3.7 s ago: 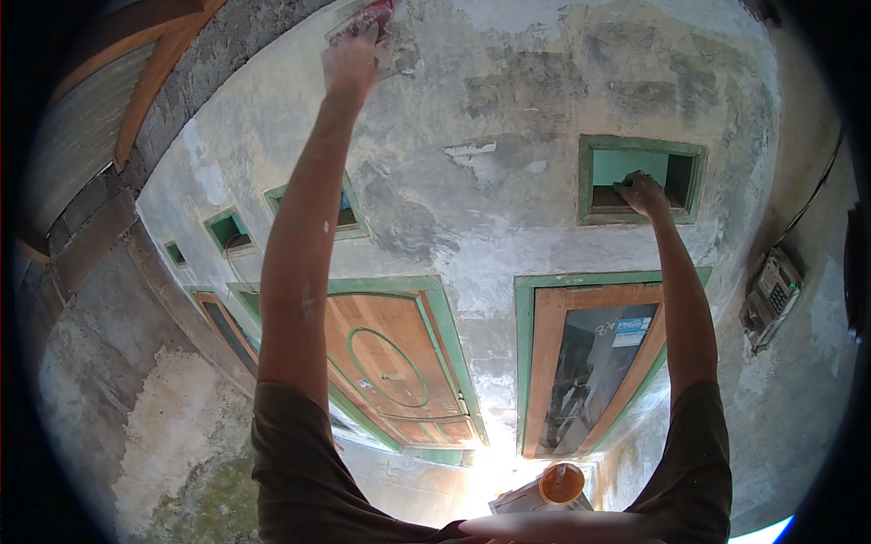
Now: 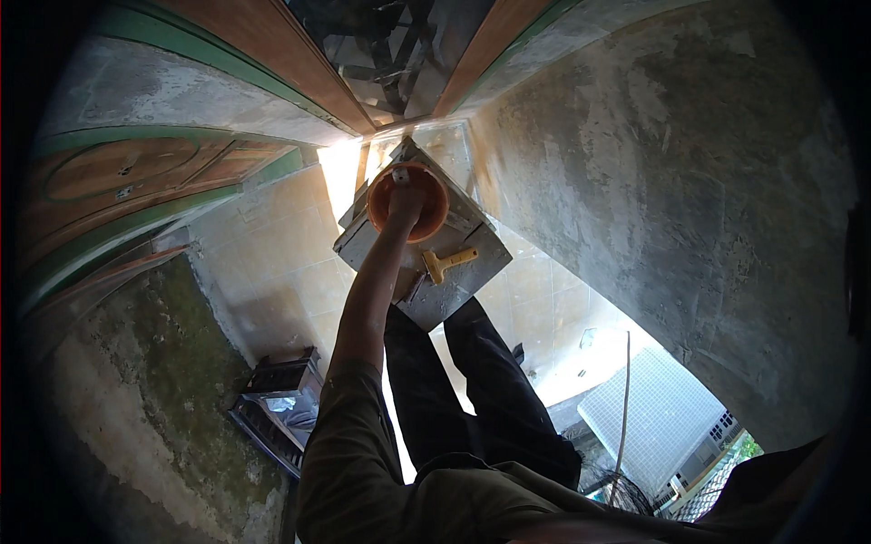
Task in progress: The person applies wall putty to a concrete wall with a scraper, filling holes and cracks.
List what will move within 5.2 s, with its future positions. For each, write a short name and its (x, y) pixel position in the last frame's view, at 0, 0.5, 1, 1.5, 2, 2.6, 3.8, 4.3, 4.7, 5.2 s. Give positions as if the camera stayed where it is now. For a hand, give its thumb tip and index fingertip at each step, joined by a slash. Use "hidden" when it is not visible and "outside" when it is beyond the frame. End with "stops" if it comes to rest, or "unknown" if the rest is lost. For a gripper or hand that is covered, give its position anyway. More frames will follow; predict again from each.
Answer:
red plastic putty scraper: (415, 287) (415, 287) (415, 287) (415, 287) (415, 287) (415, 287) (313, 228) (99, 365) hidden hidden
left hand: (418, 199)/(419, 203) (428, 212)/(423, 216) (429, 217)/(424, 219) (418, 222)/(420, 222) (422, 218)/(424, 221) (416, 205)/(415, 193) (313, 260)/(319, 241) (143, 365)/(134, 339) (91, 366)/(84, 357) (77, 413)/(69, 404)

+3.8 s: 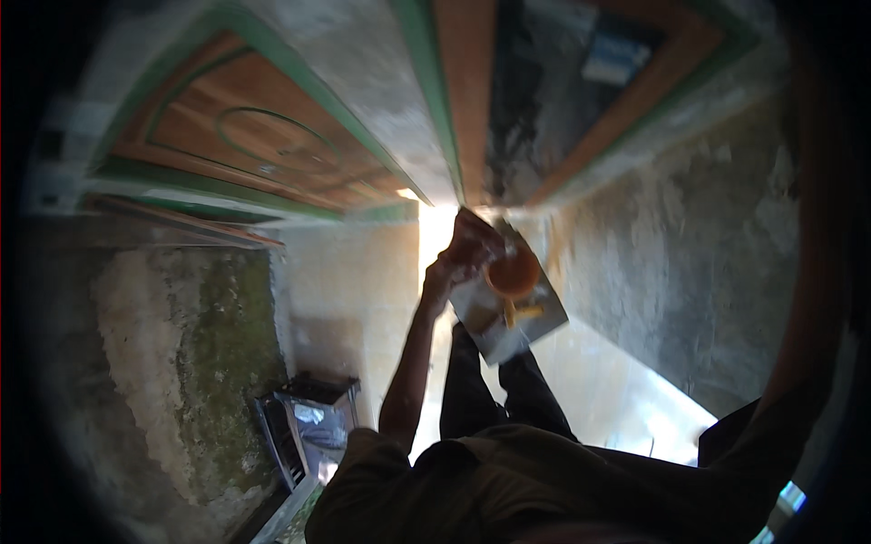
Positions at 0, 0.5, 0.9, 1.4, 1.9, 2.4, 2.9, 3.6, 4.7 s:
red plastic putty scraper: (475, 241) (346, 231) (268, 214) (201, 257) (159, 270) (78, 248) hidden hidden hidden
left hand: (466, 260)/(471, 252) (357, 256)/(357, 240) (306, 235)/(302, 227) (243, 259)/(237, 249) (206, 271)/(193, 255) (138, 231)/(126, 216) (95, 148)/(91, 131) unknown

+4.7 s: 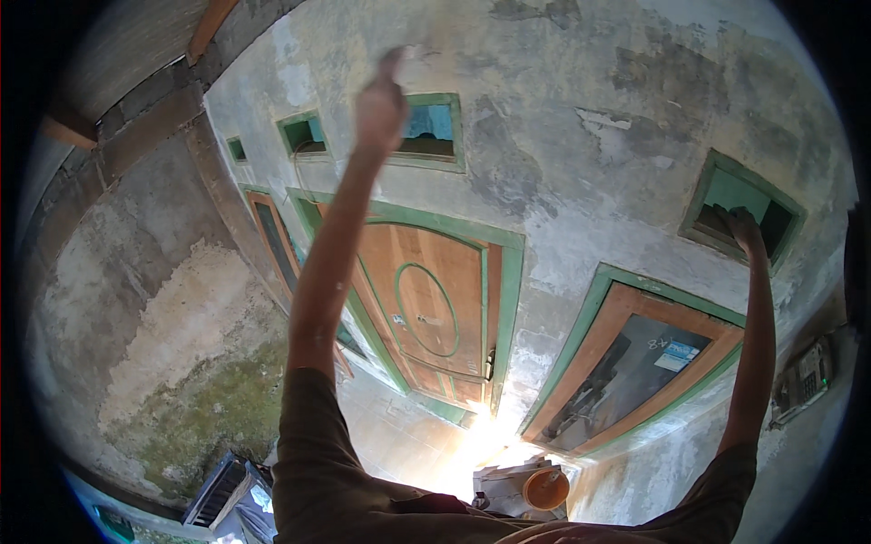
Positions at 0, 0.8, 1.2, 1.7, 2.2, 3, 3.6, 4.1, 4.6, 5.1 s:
red plastic putty scraper: (391, 68) (433, 23) (389, 28) (468, 40) (378, 40) (410, 45) (455, 38) (416, 29) (453, 22) (499, 35)
left hand: (398, 87)/(402, 55) (438, 30)/(431, 29) (384, 30)/(380, 31) (483, 72)/(477, 47) (377, 48)/(375, 49) (422, 56)/(418, 60) (471, 66)/(460, 47) (431, 38)/(426, 31) (444, 57)/(452, 31) (498, 61)/(508, 33)

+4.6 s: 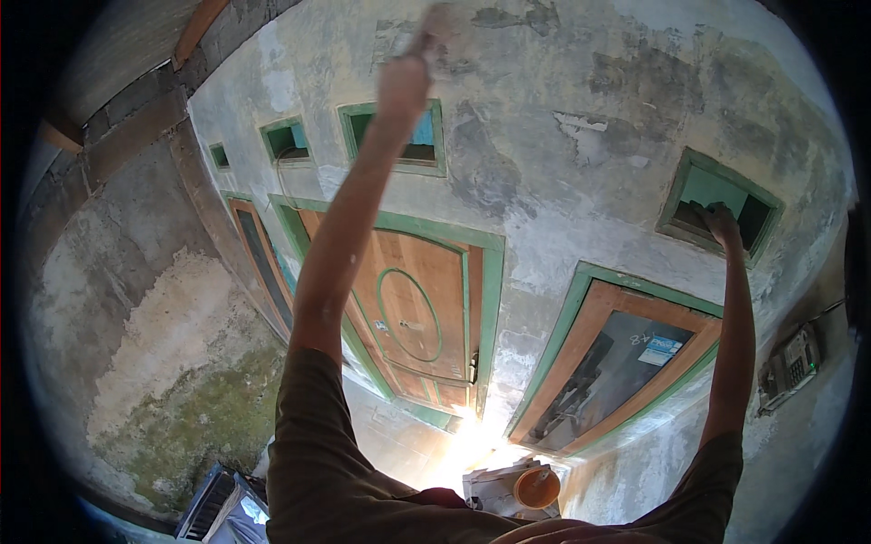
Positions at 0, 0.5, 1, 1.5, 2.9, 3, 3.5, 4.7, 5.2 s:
red plastic putty scraper: (430, 30) (474, 42) (365, 48) (466, 64) (376, 66) (372, 25) (385, 89) (401, 192) (442, 220)
left hand: (420, 65)/(428, 39) (472, 67)/(483, 40) (380, 55)/(385, 44) (466, 78)/(463, 76) (356, 94)/(375, 70) (342, 53)/(360, 29) (357, 106)/(384, 86) (404, 217)/(404, 189) (436, 250)/(443, 216)

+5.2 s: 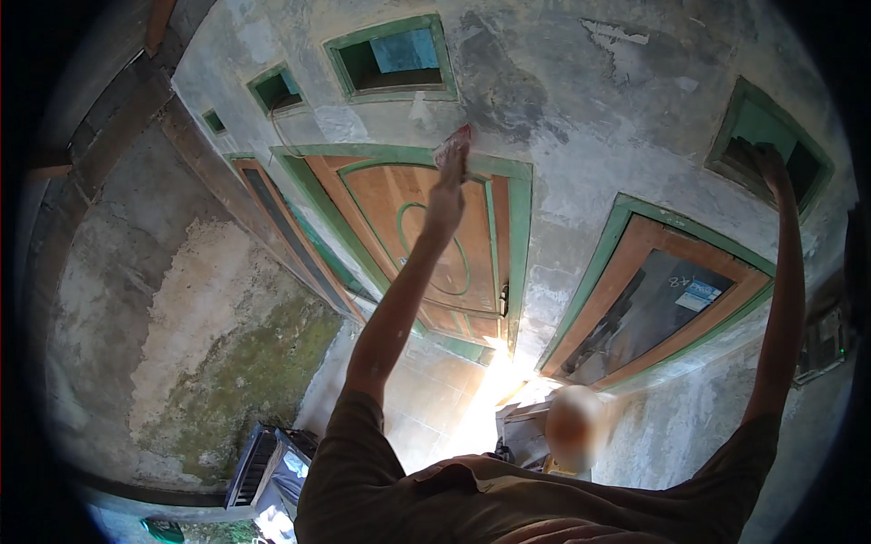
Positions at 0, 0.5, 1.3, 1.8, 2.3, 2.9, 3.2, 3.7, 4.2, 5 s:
red plastic putty scraper: (455, 150) (431, 145) (377, 123) (375, 120) (371, 123) (409, 141) (367, 135) (433, 172) (543, 161) (432, 125)
left hand: (451, 184)/(456, 145) (422, 170)/(436, 130) (376, 143)/(381, 124) (398, 131)/(401, 120) (404, 129)/(409, 116) (403, 163)/(416, 140) (368, 142)/(368, 132) (436, 173)/(444, 149) (532, 193)/(535, 162) (438, 141)/(441, 138)

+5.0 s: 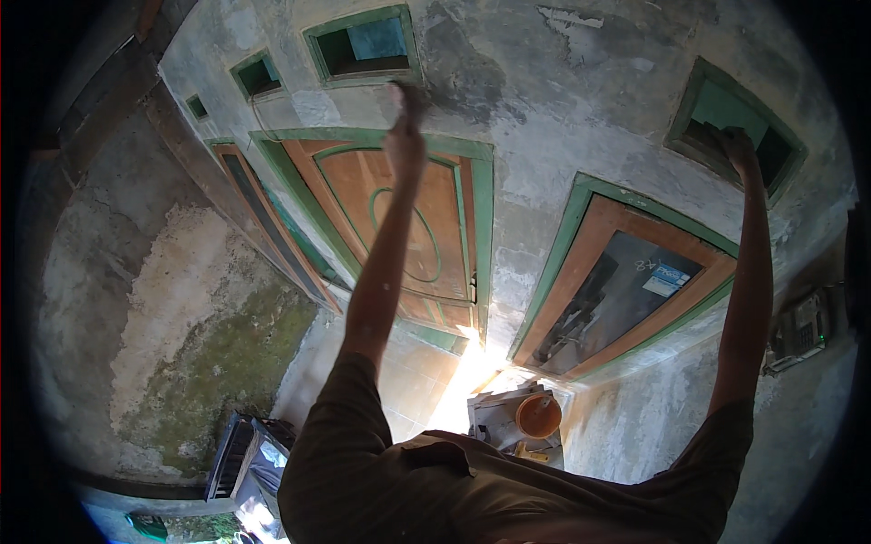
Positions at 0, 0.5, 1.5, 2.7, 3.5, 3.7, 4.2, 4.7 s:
red plastic putty scraper: (406, 106) (385, 125) (518, 138) (514, 116) (547, 75) (540, 49) outside (512, 46)
left hand: (411, 121)/(414, 119) (383, 134)/(390, 133) (508, 177)/(522, 157) (481, 135)/(510, 109) (526, 58)/(529, 47) (514, 35)/(519, 24) outside (502, 82)/(516, 53)

